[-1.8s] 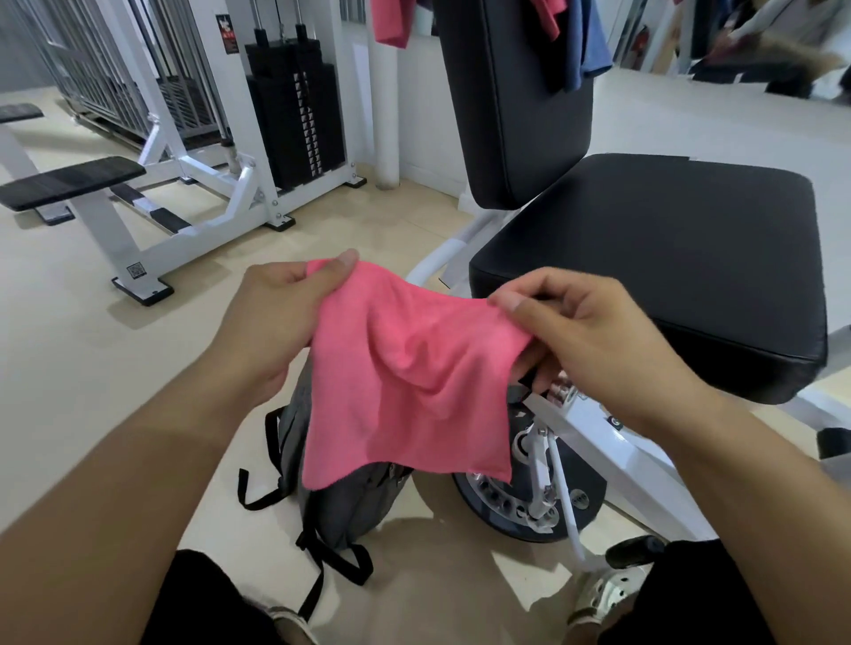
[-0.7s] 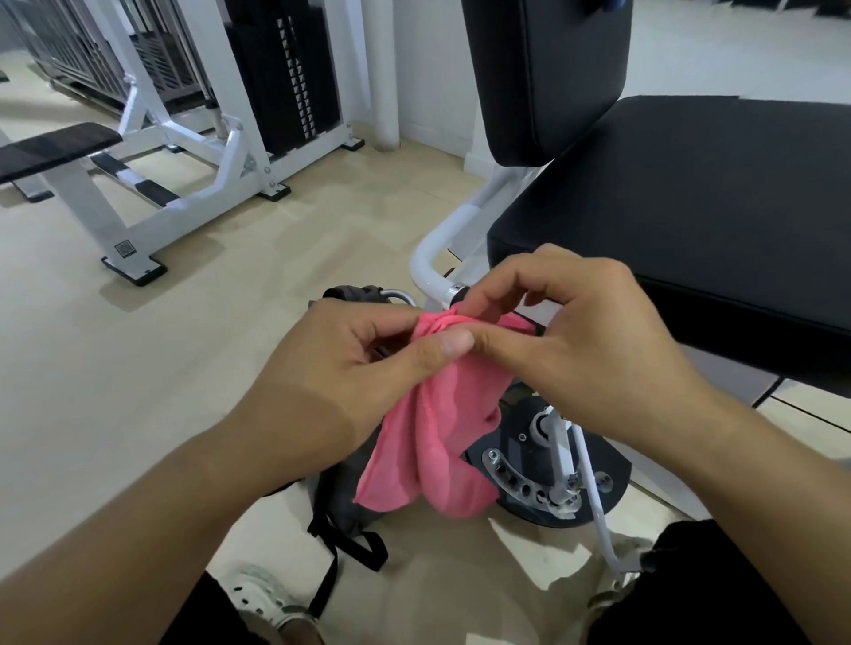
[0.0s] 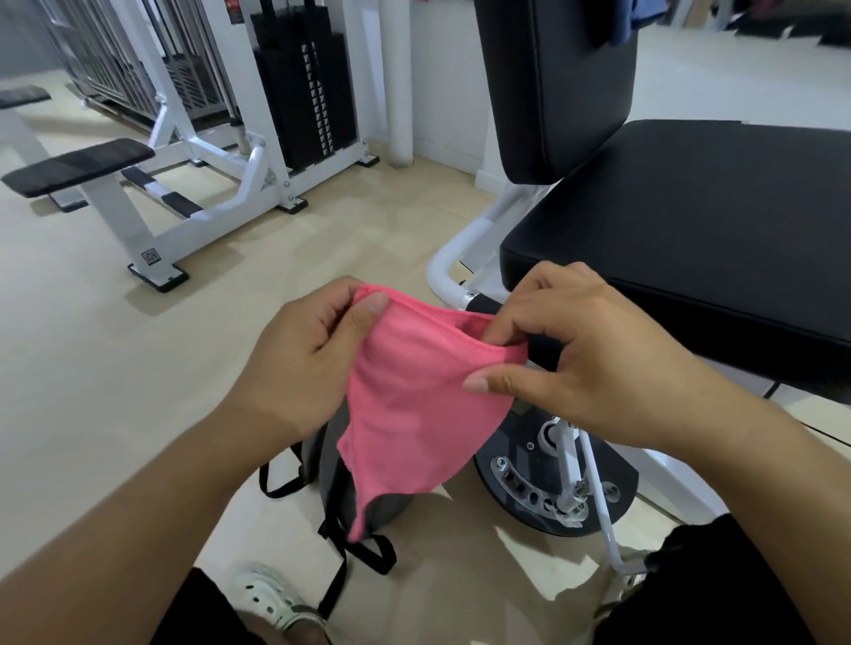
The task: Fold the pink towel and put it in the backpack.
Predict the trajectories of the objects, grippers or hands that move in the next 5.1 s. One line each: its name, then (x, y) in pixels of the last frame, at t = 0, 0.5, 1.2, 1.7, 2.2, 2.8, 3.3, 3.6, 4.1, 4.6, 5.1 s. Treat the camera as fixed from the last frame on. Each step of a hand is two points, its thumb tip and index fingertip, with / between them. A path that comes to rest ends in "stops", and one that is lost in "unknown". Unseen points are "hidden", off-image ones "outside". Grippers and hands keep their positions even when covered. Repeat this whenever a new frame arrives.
pink towel: (419, 392) (477, 397) (478, 456) (510, 416) (513, 404) (532, 366) (521, 371) (519, 366) (550, 356) (554, 330) (515, 361)
left hand: (382, 291)/(392, 322) (417, 328)/(425, 327) (481, 422)/(454, 374) (456, 417)/(436, 379) (456, 419)/(449, 421) (424, 374)/(411, 341) (412, 365)/(415, 387) (445, 319)/(388, 360) (453, 381)/(380, 389) (395, 272)/(393, 270) (458, 258)/(447, 282)
right hand: (467, 387)/(486, 371) (498, 357)/(501, 302) (453, 380)/(453, 371) (505, 321)/(498, 324) (508, 316)/(499, 318) (569, 249)/(569, 263) (566, 247)/(568, 283) (604, 212)/(599, 257) (692, 215)/(675, 244) (750, 229)/(720, 269) (592, 236)/(594, 262)

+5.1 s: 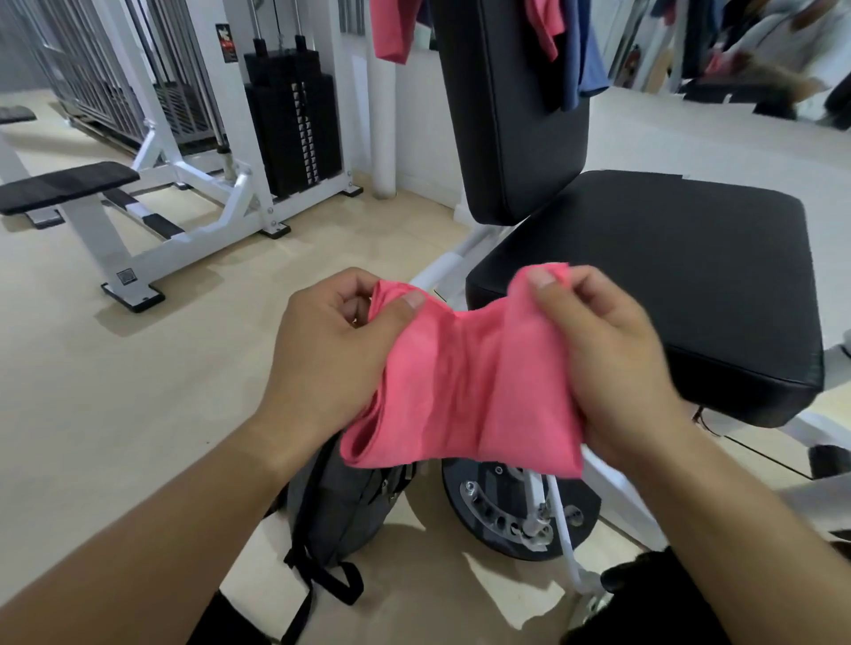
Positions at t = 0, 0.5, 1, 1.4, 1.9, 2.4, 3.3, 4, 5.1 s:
pink towel: (465, 383) (403, 443) (387, 462) (391, 443) (369, 437) (383, 451) (423, 371) (379, 386) (357, 430)
left hand: (416, 290)/(407, 311) (379, 354)/(374, 327) (366, 376)/(381, 347) (375, 400)/(376, 333) (372, 414)/(357, 397) (389, 397)/(375, 380) (400, 339)/(397, 322) (397, 315)/(420, 353) (363, 459)/(351, 352)
right hand: (530, 275)/(530, 297) (392, 356)/(398, 361) (371, 379)/(369, 376) (390, 424)/(363, 373) (405, 460)/(400, 407) (394, 439)/(415, 406) (450, 355)/(455, 298) (398, 391)/(362, 378) (355, 416)/(389, 339)

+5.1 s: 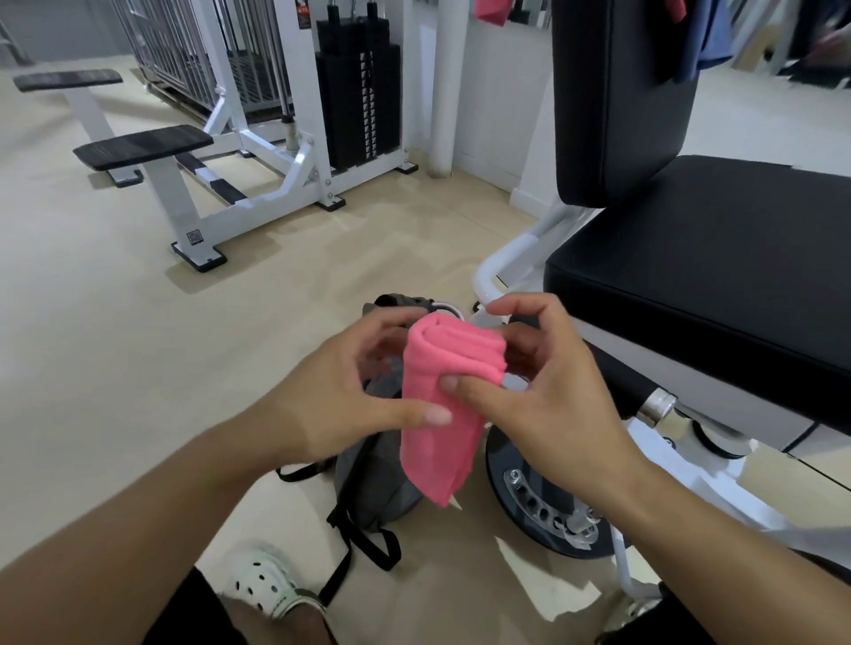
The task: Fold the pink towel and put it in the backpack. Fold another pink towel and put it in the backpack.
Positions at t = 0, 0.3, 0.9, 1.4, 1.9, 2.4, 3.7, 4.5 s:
pink towel: (445, 402) (441, 415) (443, 419) (450, 389) (382, 405) (365, 406) (377, 396) (419, 390)
gray backpack: (372, 459) (372, 459) (383, 416) (388, 406) (362, 426) (360, 418) (370, 420) (440, 397)
left hand: (451, 431)/(438, 323) (460, 379)/(432, 346) (408, 327)/(400, 326) (365, 379)/(362, 349) (336, 434)/(339, 379) (324, 427)/(326, 371) (356, 387)/(335, 339) (465, 182)/(467, 173)
right hand: (446, 388)/(486, 313) (412, 395)/(446, 306) (451, 407)/(451, 362) (457, 383)/(455, 347) (399, 399)/(392, 387) (387, 412)/(380, 393) (397, 386)/(408, 356) (581, 116)/(607, 91)

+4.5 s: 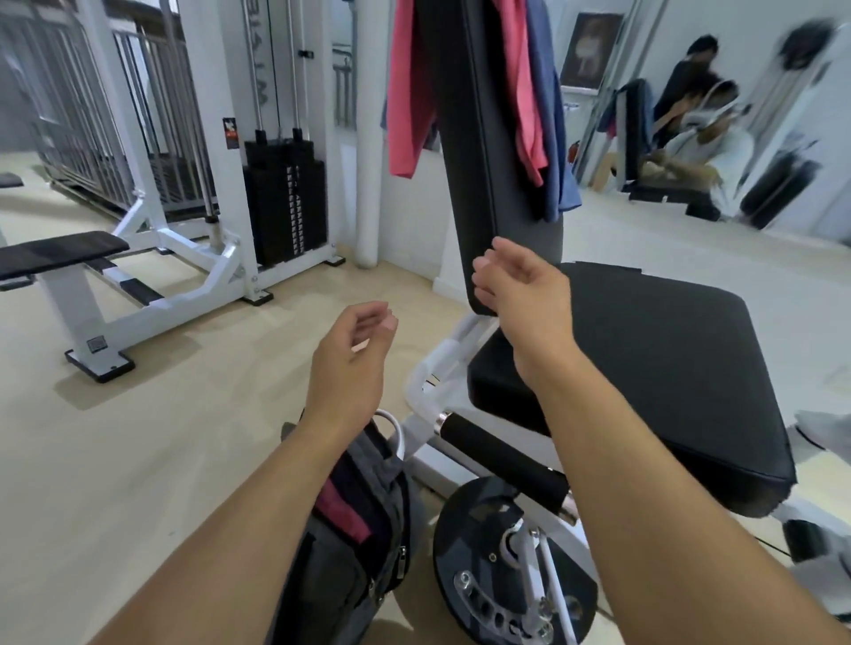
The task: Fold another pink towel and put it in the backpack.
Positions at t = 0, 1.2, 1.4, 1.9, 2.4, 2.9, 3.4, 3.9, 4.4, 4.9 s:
pink towel: (521, 80) (495, 123) (483, 145) (482, 191) (476, 268) (483, 370) (423, 403) (433, 508) (422, 544) (469, 450)
blue towel: (551, 113) (551, 113) (551, 113) (542, 196) (564, 222) (599, 366) stops
left hand: (390, 316)/(391, 306) (456, 258)/(450, 246) (463, 251)/(451, 232) (454, 298)/(481, 284) (404, 298)/(397, 326) (433, 364)/(435, 369) (331, 375)/(343, 362) (354, 432)/(354, 378) (387, 404)/(387, 430) (378, 538)/(358, 545)
right hand: (478, 264)/(495, 242) (496, 167)/(498, 149) (480, 215)/(472, 199) (514, 203)/(580, 187) (633, 234)/(642, 264) (508, 344)/(509, 320) (505, 338)/(495, 328) (451, 376)/(432, 397) (413, 504)/(396, 410) (569, 303)/(559, 299)

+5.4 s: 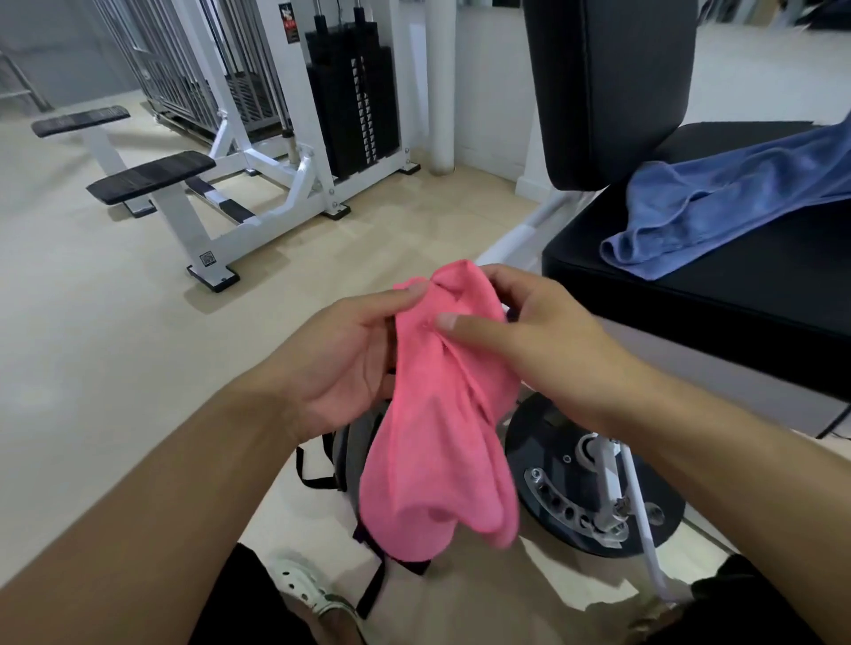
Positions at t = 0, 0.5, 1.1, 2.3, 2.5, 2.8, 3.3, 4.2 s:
pink towel: (441, 412) (478, 336) (431, 399) (473, 402) (481, 408) (475, 412) (471, 420) (346, 371)
left hand: (425, 298)/(458, 303) (472, 366)/(477, 351) (420, 294)/(436, 289) (427, 309)/(459, 309) (444, 301)/(467, 314) (452, 318)/(460, 316) (453, 312)/(453, 323) (222, 232)/(231, 248)
right hand: (434, 323)/(432, 288) (502, 260)/(533, 207) (450, 301)/(457, 278) (454, 299)/(466, 307) (459, 297)/(468, 306) (457, 297)/(455, 311) (459, 302)/(446, 315) (448, 365)/(458, 378)

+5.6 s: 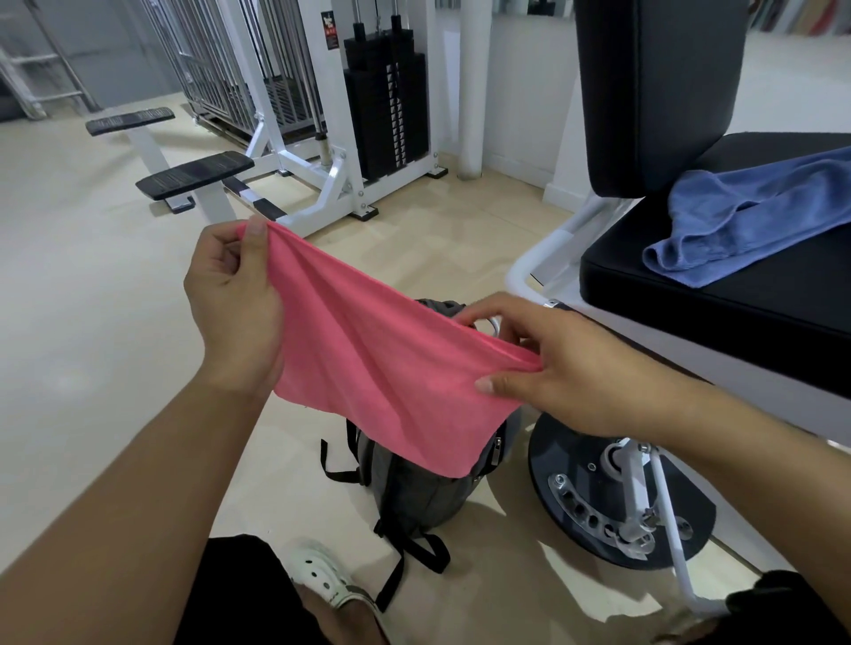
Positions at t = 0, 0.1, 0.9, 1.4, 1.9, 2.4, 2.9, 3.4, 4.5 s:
pink towel: (386, 359) (386, 361) (450, 347) (471, 348) (494, 359) (466, 401) (495, 406) (494, 414) (487, 415)
left hand: (254, 218)/(265, 230) (256, 219)/(266, 230) (295, 215)/(296, 215) (332, 249)/(329, 238) (343, 254)/(341, 247) (464, 310)/(465, 301) (463, 311)/(474, 310) (498, 326)/(474, 320) (460, 306)/(457, 306)
right hand: (476, 388)/(459, 339) (472, 390)/(446, 344) (550, 279)/(648, 281) (648, 292)/(654, 284) (593, 257)/(608, 273) (494, 364)/(476, 329) (491, 314)/(507, 336) (493, 305)/(503, 331) (497, 385)/(534, 375)

